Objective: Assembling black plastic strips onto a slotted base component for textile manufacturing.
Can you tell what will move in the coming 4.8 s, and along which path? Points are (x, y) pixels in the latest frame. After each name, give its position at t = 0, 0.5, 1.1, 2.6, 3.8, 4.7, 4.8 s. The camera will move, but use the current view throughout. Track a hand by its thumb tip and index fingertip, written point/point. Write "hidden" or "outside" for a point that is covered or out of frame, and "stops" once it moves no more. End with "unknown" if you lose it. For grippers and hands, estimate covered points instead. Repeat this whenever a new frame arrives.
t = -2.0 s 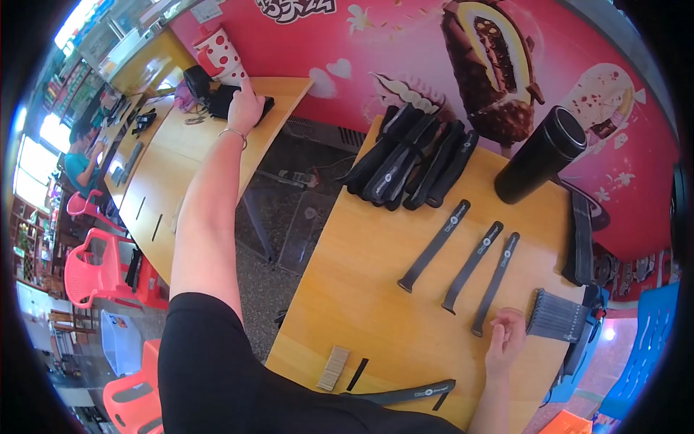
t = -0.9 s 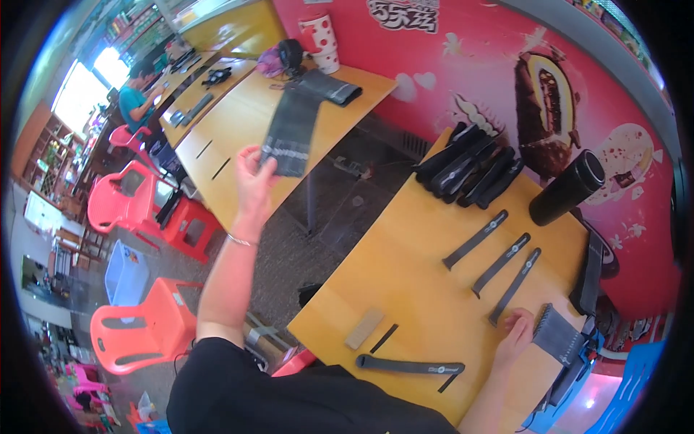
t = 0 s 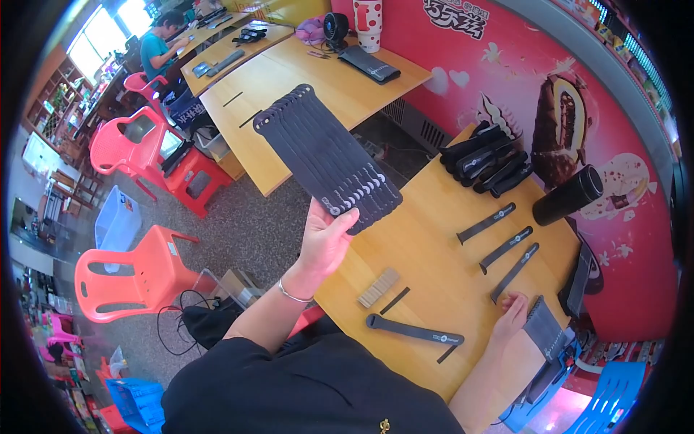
fanned stack of black straps: (326, 158) (329, 159) (332, 160) (296, 141) (340, 81) (370, 57) (370, 57)
left hand: (356, 212)/(343, 174) (361, 211)/(346, 175) (362, 211)/(347, 173) (261, 154)/(311, 124) (328, 85)/(323, 74) (362, 55)/(351, 50) (371, 56)/(365, 51)

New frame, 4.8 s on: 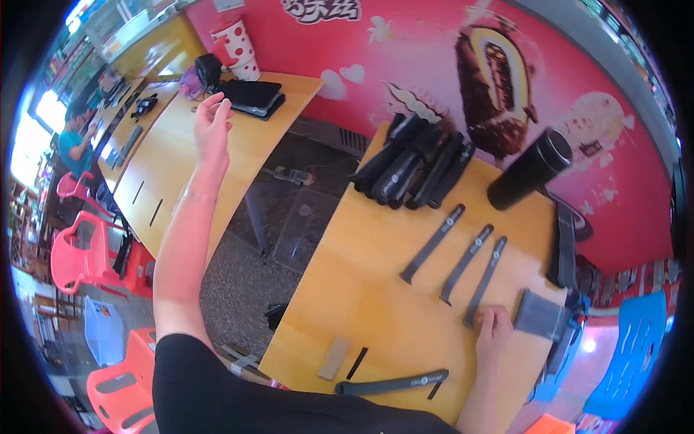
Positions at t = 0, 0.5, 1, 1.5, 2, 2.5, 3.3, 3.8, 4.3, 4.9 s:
narrow stack of black straps: (391, 384) (391, 384) (390, 384) (381, 384) (411, 382) (332, 348) (412, 366) (401, 379) (402, 381) (442, 379)
right hand: (492, 308)/(488, 312) (500, 307)/(496, 307) (428, 384)/(434, 373) (406, 387)/(405, 377) (491, 345)/(507, 328) (511, 315)/(535, 296) (511, 346)/(531, 331) (405, 429)/(410, 430) (407, 427)/(409, 430) (402, 417)/(408, 420)

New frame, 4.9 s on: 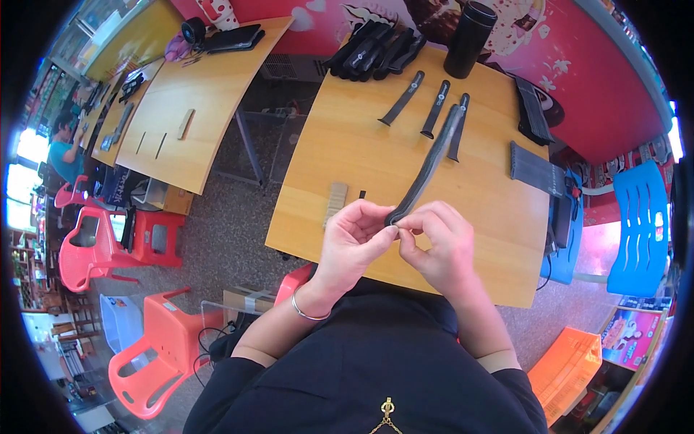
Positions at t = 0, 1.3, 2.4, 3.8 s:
narrow stack of black straps: (430, 165) (419, 150) (403, 361) (421, 185)
left hand: (396, 228)/(394, 210) (392, 219)/(390, 207) (383, 272)/(399, 257) (385, 234)/(391, 220)
right hand: (406, 228)/(412, 223) (399, 222)/(410, 211) (409, 276)/(393, 261) (392, 251)/(398, 234)

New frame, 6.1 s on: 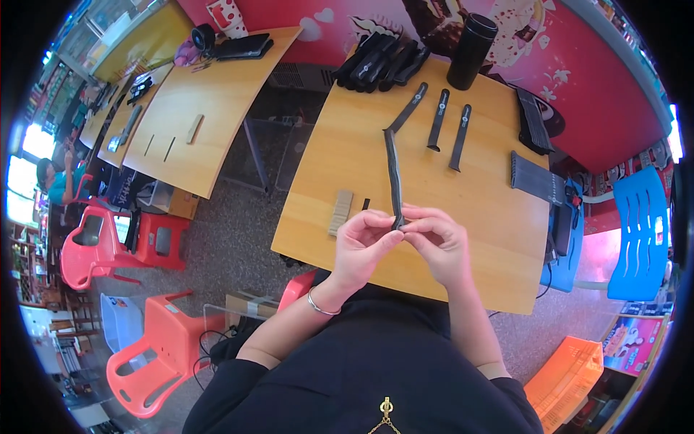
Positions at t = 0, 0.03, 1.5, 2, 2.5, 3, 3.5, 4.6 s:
narrow stack of black straps: (394, 178) (393, 177) (403, 236) (206, 181) (224, 179) (326, 165) (338, 165) (358, 168)
black strap with white logo: hidden hidden (490, 197) (462, 93) (341, 116) (350, 127) stops
left hand: (399, 232)/(392, 220) (400, 233)/(392, 220) (324, 267)/(316, 257) (195, 245)/(192, 239) (226, 225)/(218, 217) (320, 210)/(316, 201) (350, 219)/(351, 209) (352, 221)/(342, 204)
right hand: (409, 233)/(407, 223) (410, 233)/(407, 224) (541, 170)/(529, 161) (511, 88)/(499, 77) (364, 140)/(357, 134) (357, 216)/(350, 197) (372, 221)/(369, 214) (363, 217)/(365, 211)

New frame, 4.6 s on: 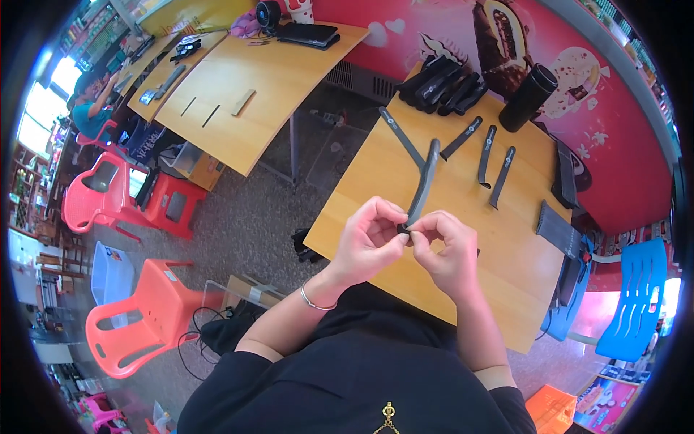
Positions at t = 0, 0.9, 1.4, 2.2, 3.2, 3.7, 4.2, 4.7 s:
narrow stack of black straps: (424, 186) (445, 171) (431, 173) (420, 196) (438, 190) (454, 225) (259, 157) (284, 131)
black strap with white logo: hidden hidden hidden hidden hidden (462, 241) (542, 196) (370, 120)
left hand: (406, 234)/(402, 216) (410, 229)/(411, 208) (412, 234)/(403, 219) (422, 237)/(416, 218) (415, 243)/(409, 234) (391, 269)/(382, 255) (219, 221)/(218, 209) (248, 196)/(251, 186)
right hand: (417, 233)/(421, 227) (415, 230)/(421, 224) (421, 240)/(427, 227) (433, 231)/(439, 226) (424, 248)/(435, 244) (491, 221)/(485, 224) (609, 190)/(603, 172) (406, 147)/(399, 144)

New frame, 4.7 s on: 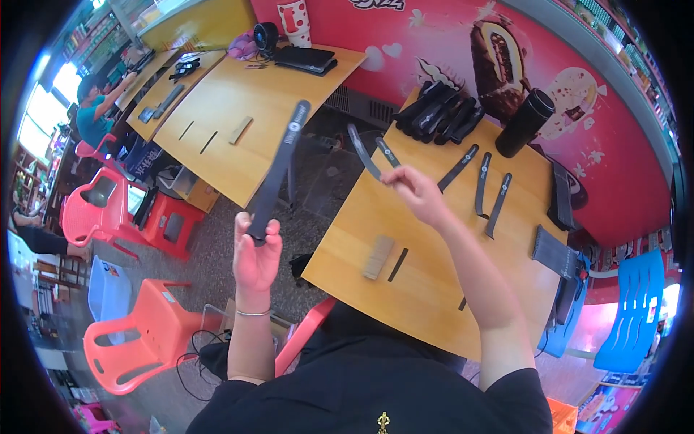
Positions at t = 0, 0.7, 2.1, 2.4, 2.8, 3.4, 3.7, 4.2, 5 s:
narrow stack of black straps: (278, 171) (386, 207) (420, 204) (415, 205) (426, 196) (430, 240) (427, 244) (431, 238) (434, 232)
black strap with white logo: (363, 155) (379, 185) stops
left hand: (244, 237)/(247, 226) (381, 253)/(382, 242) (406, 264)/(404, 242) (409, 258)/(405, 239) (416, 263)/(412, 247) (425, 276)/(431, 259) (429, 283)/(438, 264) (437, 297)/(442, 272) (432, 271)/(426, 258)
right hand: (399, 181)/(392, 178) (396, 267)/(399, 253) (413, 263)/(418, 261) (414, 262)/(421, 257) (427, 255)/(435, 248) (436, 275)/(443, 266) (440, 284)/(447, 278) (447, 291)/(450, 285) (433, 271)/(442, 271)

